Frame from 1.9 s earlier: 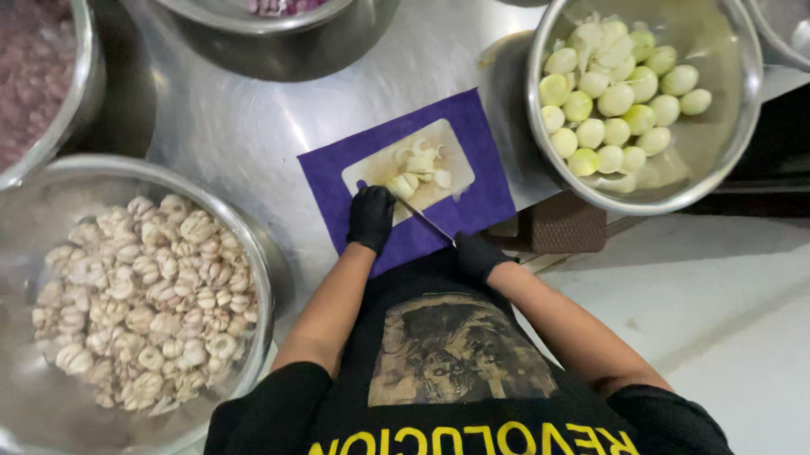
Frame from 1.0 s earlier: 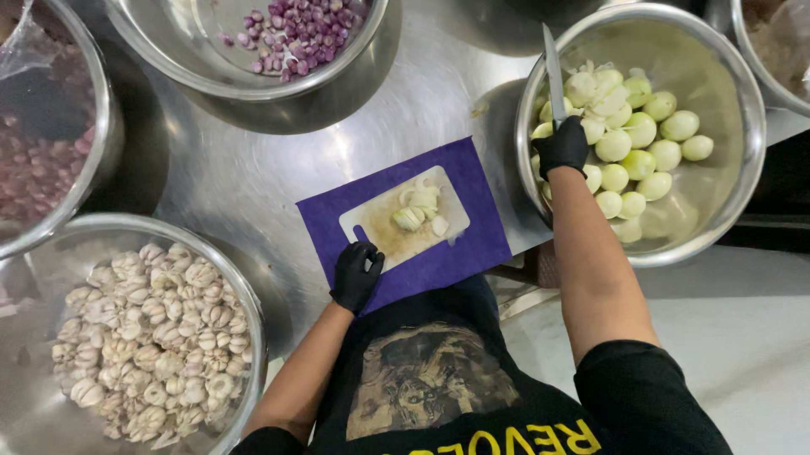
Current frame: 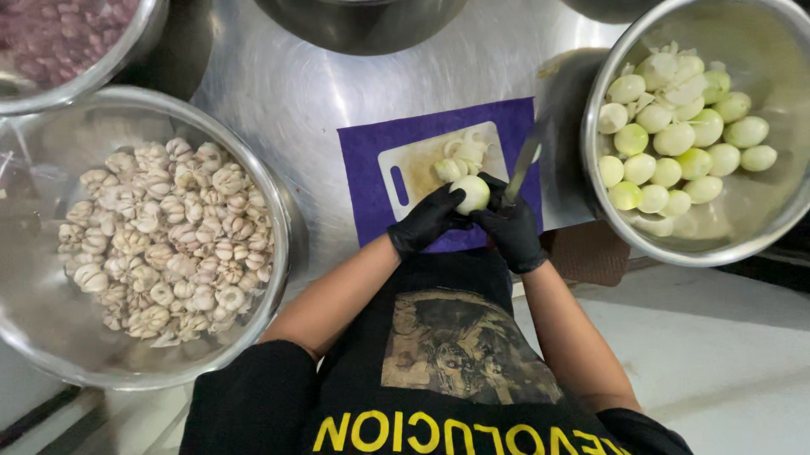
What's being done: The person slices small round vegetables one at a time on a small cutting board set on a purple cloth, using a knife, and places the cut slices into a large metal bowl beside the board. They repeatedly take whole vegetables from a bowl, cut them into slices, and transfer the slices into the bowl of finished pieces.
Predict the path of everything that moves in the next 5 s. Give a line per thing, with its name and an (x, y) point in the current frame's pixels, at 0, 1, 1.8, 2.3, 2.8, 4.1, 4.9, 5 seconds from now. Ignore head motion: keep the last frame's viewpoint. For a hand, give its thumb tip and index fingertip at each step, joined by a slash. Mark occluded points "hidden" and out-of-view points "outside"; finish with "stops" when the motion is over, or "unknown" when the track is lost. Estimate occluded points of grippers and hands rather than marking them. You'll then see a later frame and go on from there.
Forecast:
kitchen knife: (523, 164) (419, 173) (414, 168) (430, 169) (478, 179) (453, 206) (444, 216) (443, 211)
peeled onion: (470, 193) (423, 184) (421, 180) (438, 174) (435, 168) (424, 193) stops
peeled onion half: hidden hidden hidden (387, 188) (377, 202) stops
left hand: (461, 192)/(475, 183) (428, 188)/(408, 175) (435, 188)/(403, 164) (394, 196)/(385, 163) (439, 181)/(440, 149) (433, 209)/(426, 183) stops
right hand: (475, 216)/(482, 180) (439, 214)/(452, 209) (430, 202)/(442, 200) (440, 204)/(450, 204) (474, 218)/(482, 222) (464, 236)/(474, 231) (452, 242)/(462, 237) (454, 240)/(462, 235)

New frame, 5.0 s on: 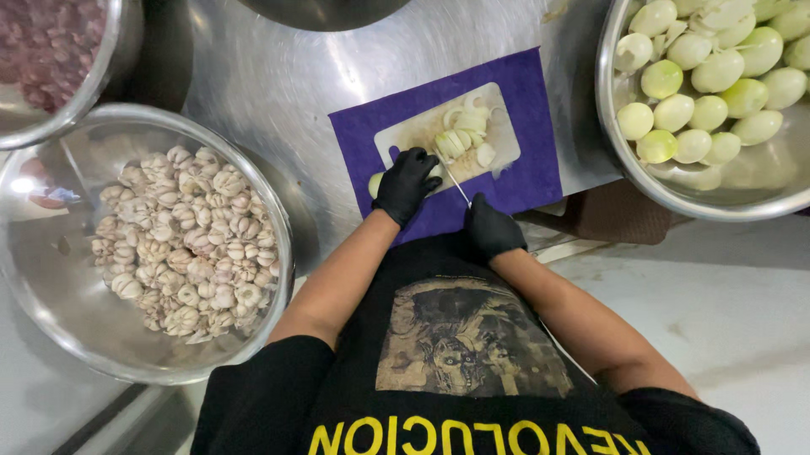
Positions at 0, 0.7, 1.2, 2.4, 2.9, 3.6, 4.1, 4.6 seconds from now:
kitchen knife: (456, 182) (449, 165) (443, 162) (445, 173) (454, 175) (453, 177) (461, 181) (464, 158)
right hand: (469, 212)/(478, 205) (465, 204)/(477, 198) (460, 198)/(473, 186) (467, 207)/(480, 198) (469, 207)/(482, 196) (471, 212)/(485, 204) (478, 216)/(491, 206) (482, 199)/(495, 191)

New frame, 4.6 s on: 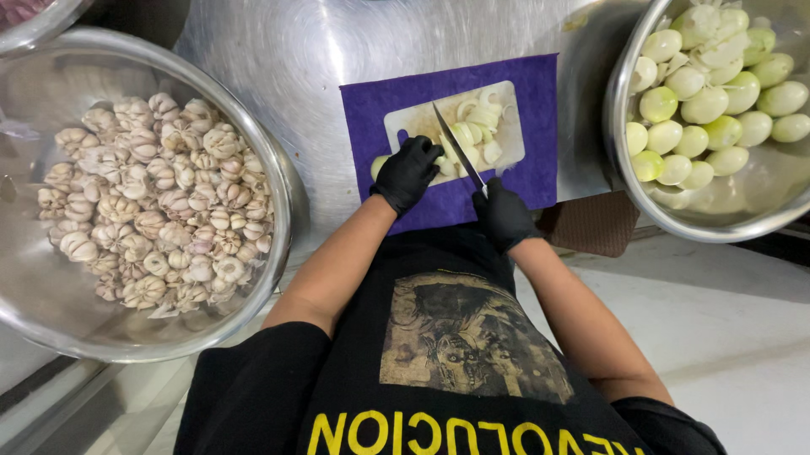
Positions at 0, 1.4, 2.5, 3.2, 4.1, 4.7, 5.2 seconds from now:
kitchen knife: (462, 153) (509, 148) (455, 179) (449, 161) (445, 167) (443, 152) (440, 166)
right hand: (475, 196)/(488, 190) (505, 187)/(518, 177) (453, 228)/(477, 213) (468, 203)/(479, 197) (460, 206)/(475, 199) (462, 194)/(473, 181) (457, 201)/(465, 194)

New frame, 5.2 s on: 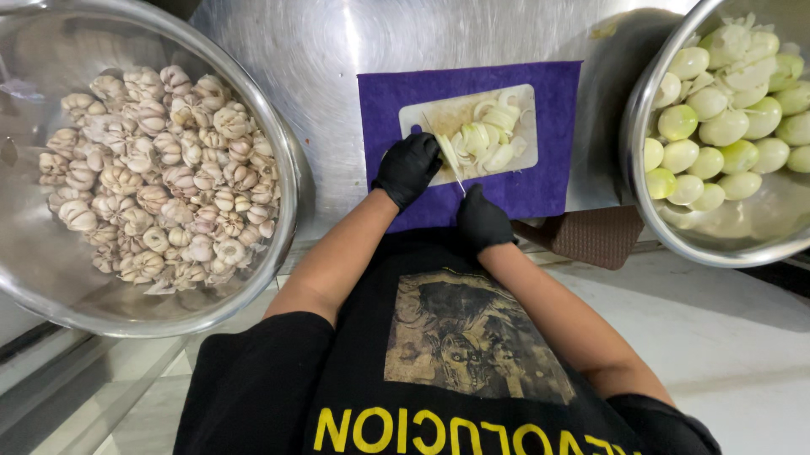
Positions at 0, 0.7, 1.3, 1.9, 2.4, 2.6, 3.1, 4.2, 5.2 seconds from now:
kitchen knife: (451, 164) (452, 165) (452, 161) (442, 154) (454, 162) (500, 151) (559, 116) (555, 121) (550, 122)
small white cutting board: (468, 136) (468, 136) (468, 136) (468, 136) (468, 136) (468, 136) (466, 130) (491, 90) (749, 29)
pile of onion slices: (486, 135) (486, 135) (486, 135) (486, 135) (486, 135) (486, 135) (486, 135) (503, 89) (674, 125)
left hand: (439, 164)/(435, 153) (439, 161)/(432, 153) (438, 157)/(431, 149) (437, 154)/(433, 149) (438, 152)/(433, 148) (427, 153)/(425, 147) (416, 134)/(401, 132) (403, 48)/(414, 36) (613, 24)/(627, 10)
right hand: (464, 201)/(473, 195) (471, 202)/(480, 198) (473, 199)/(483, 194) (463, 194)/(470, 187) (470, 203)/(479, 192) (507, 192)/(520, 177) (529, 148)/(539, 149) (528, 150)/(545, 136) (524, 148)/(539, 139)

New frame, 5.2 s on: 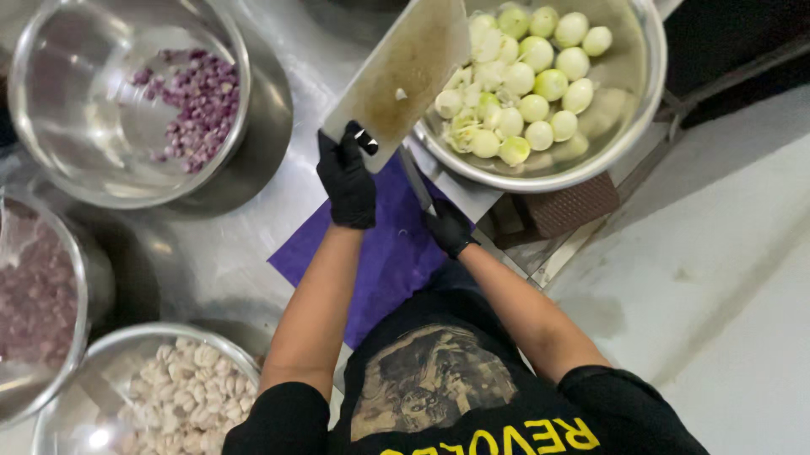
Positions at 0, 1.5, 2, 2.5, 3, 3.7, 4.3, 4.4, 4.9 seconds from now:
kitchen knife: (416, 179) (405, 156) (397, 253) (418, 212) (415, 227) (413, 241) (409, 244) (409, 245) (403, 240)
small white cutting board: (399, 78) (364, 239) stops
peeled onion half: hidden (321, 294) (333, 263) (384, 244) (379, 233) (386, 239) stops
left hand: (350, 130)/(351, 118) (346, 293)/(317, 289) (352, 270)/(326, 251) (381, 255)/(378, 221) (398, 246)/(374, 231) (399, 251)/(388, 233) stops
right hand: (415, 209)/(424, 192) (415, 191)/(423, 185) (427, 270)/(433, 260) (444, 243)/(450, 234) (439, 256)/(446, 248) (442, 261)/(448, 256) (434, 271)/(443, 255) (434, 286)/(443, 259) (437, 260)/(443, 251)

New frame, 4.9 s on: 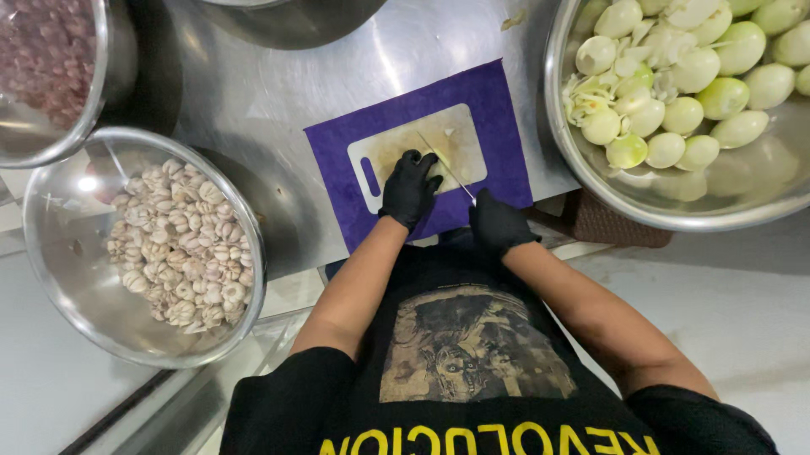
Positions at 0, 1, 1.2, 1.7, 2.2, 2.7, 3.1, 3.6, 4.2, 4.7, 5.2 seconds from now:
kitchen knife: (451, 171) (449, 157) (449, 163) (459, 160) (450, 165) (448, 178) (442, 158) (447, 158) (484, 149) (485, 146) (423, 172)
peeled onion half: (433, 168) (436, 165) (437, 166) (442, 166) (435, 164) (435, 165) (430, 161) (428, 158) (428, 158) (435, 160) (415, 164)
left hand: (439, 181)/(435, 158) (437, 180)/(438, 159) (436, 181)/(440, 159) (445, 181)/(446, 162) (439, 177)/(438, 158) (435, 178)/(433, 158) (435, 185)/(431, 173) (440, 187)/(438, 183) (448, 221)/(452, 214) (445, 174)/(446, 146) (414, 177)/(418, 151)
right hand: (473, 210)/(483, 203) (466, 194)/(476, 188) (466, 204)/(480, 197) (467, 199)/(478, 196) (460, 203)/(472, 194) (463, 219)/(476, 213) (456, 197)/(468, 194) (456, 189)/(463, 184) (476, 192)/(479, 195) (481, 191)/(486, 193) (438, 207)/(447, 190)

